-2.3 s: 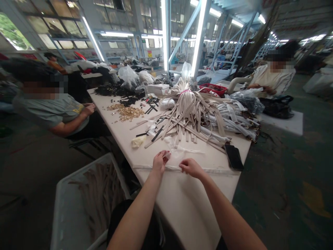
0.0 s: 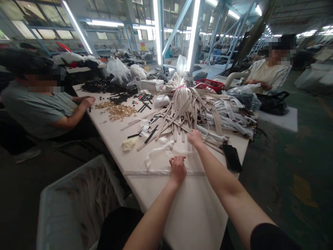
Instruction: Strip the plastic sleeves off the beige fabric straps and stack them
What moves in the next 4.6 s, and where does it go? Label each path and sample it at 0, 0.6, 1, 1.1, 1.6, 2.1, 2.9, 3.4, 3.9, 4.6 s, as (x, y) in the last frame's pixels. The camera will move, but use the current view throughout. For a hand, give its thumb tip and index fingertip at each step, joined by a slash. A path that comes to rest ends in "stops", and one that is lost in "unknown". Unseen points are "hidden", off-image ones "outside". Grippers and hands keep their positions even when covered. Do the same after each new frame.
clear plastic sleeve: (150, 157) (149, 157) (148, 157) (148, 157) (150, 159) (147, 163) (144, 170) (142, 170) (141, 171) (143, 175)
beige fabric strap: (194, 133) (185, 128) (178, 143) (176, 143) (183, 132) (205, 200) (235, 223) (237, 228) (230, 226) (221, 223)
left hand: (183, 163)/(187, 159) (185, 161)/(186, 163) (187, 161)/(186, 163) (187, 161)/(186, 163) (185, 160)/(185, 165) (175, 158)/(179, 161) (166, 174)/(167, 184) (169, 176)/(167, 185) (177, 182)/(176, 188) (163, 178)/(168, 184)
right hand: (189, 135)/(191, 133) (189, 134)/(189, 133) (188, 154)/(188, 153) (181, 150)/(181, 149) (180, 133)/(180, 136) (189, 190)/(186, 185) (182, 178)/(183, 183) (180, 186)/(181, 191) (174, 188)/(176, 187) (177, 197)/(177, 202)

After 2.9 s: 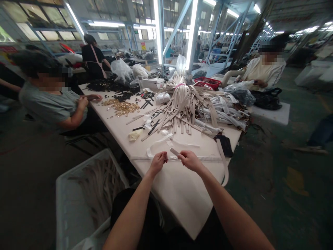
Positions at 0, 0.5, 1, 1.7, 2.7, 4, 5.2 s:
clear plastic sleeve: (149, 149) (147, 149) (147, 150) (147, 151) (151, 152) (147, 155) (171, 155)
beige fabric strap: (217, 183) (219, 186) (214, 186) (208, 184) (192, 169) (172, 161) (176, 157)
left hand: (166, 152)/(167, 161) (168, 153)/(167, 161) (175, 158)/(174, 164) (164, 154)/(168, 160) (178, 159)/(184, 161) (173, 155)/(176, 162) (168, 154)/(170, 152)
right hand: (179, 155)/(179, 160) (177, 161)/(178, 166) (173, 163)/(174, 163) (174, 170)/(175, 174) (179, 168)/(181, 175) (185, 168)/(186, 174) (196, 161)/(199, 166)

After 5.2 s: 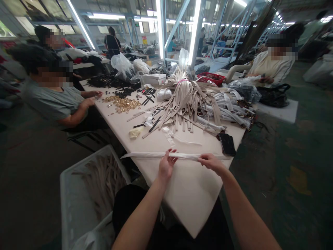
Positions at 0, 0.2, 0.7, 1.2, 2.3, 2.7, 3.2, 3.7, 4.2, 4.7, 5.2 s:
clear plastic sleeve: (183, 142) (183, 142) (180, 140) (174, 146) (167, 155) (167, 158) (163, 160) (157, 154) (154, 152) (146, 146) (146, 138)
left hand: (169, 152)/(171, 151) (157, 153)/(159, 153) (175, 166)/(177, 167) (174, 152)/(178, 154) (164, 147)/(162, 148) (166, 154)/(169, 155) (140, 146)/(143, 147) (125, 143)/(127, 146) (174, 168)/(174, 170) (169, 157)/(170, 159) (164, 156)/(167, 158)
right hand: (198, 160)/(201, 165) (214, 159)/(217, 162) (191, 143)/(191, 142) (183, 159)/(183, 161) (178, 169)/(175, 171) (174, 165)/(173, 169) (190, 171)/(191, 176) (198, 163)/(196, 169) (186, 164)/(184, 167) (171, 158)/(170, 165) (170, 133)/(172, 134)

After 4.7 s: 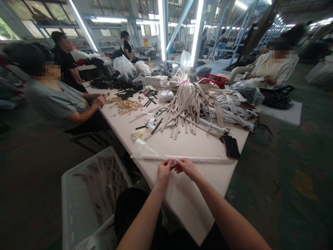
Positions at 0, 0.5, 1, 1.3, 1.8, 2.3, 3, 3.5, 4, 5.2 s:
clear plastic sleeve: (151, 149) (151, 141) (151, 141) (152, 141) (154, 144) (153, 146) (156, 143) (149, 148) (150, 149) (152, 154)
beige fabric strap: hidden (178, 127) (180, 136) (184, 144) (190, 150) (190, 152) (190, 155) (195, 160) (200, 164) (191, 169)
left hand: (173, 160)/(175, 162) (168, 159)/(171, 161) (168, 159)/(169, 163) (173, 164)/(172, 164) (174, 165)/(174, 165) (174, 165)/(174, 168) (173, 163)/(173, 166) (177, 167)/(177, 171) (182, 170)/(181, 173) (186, 169)/(185, 175)
right hand: (175, 161)/(174, 169) (173, 136)/(175, 136) (182, 154)/(181, 149) (184, 173)/(182, 171) (179, 170)/(178, 175) (178, 170)/(176, 174) (178, 172)/(178, 176) (184, 174)/(184, 181) (187, 172)/(187, 179) (193, 170)/(192, 175)

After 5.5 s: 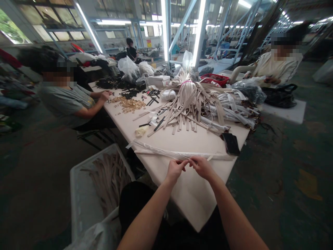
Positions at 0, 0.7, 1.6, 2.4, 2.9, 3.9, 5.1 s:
clear plastic sleeve: (155, 149) (154, 149) (160, 151) (178, 151) stops
beige fabric strap: (182, 158) (174, 157) (167, 155) (181, 151) stops
beige fabric strap: hidden hidden hidden hidden (193, 123) (194, 128) (180, 147)
clear plastic sleeve: hidden hidden hidden hidden hidden (170, 119) (165, 158)
left hand: (187, 160)/(186, 166) (188, 162)/(186, 168) (195, 165)/(193, 171) (168, 158)/(169, 162) (178, 164)/(179, 167) (170, 126)/(169, 126) (155, 185)/(157, 189)
right hand: (192, 162)/(191, 166) (196, 163)/(198, 168) (194, 162)/(193, 163) (219, 142)/(218, 140) (192, 129)/(193, 129) (188, 143)/(186, 144) (172, 129)/(173, 131)

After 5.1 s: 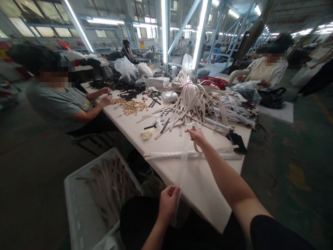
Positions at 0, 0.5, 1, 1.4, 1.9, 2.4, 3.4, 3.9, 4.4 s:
beige fabric strap: (196, 147) (191, 141) (207, 146) (224, 153) (226, 165) (230, 166) (233, 169) (230, 170) (228, 167)
clear plastic sleeve: (184, 160) (189, 159) (197, 151) (212, 149) (213, 151) (210, 150) (210, 151) (210, 150) (206, 150)
left hand: (180, 187)/(180, 192) (200, 197)/(196, 201) (201, 165)/(197, 168) (197, 156)/(194, 158) (196, 162)/(195, 164) (192, 155)/(190, 159) (192, 156)/(193, 160) (195, 159)/(194, 164) (194, 164)/(192, 168)
right hand: (187, 129)/(187, 131) (181, 120)/(181, 120) unknown

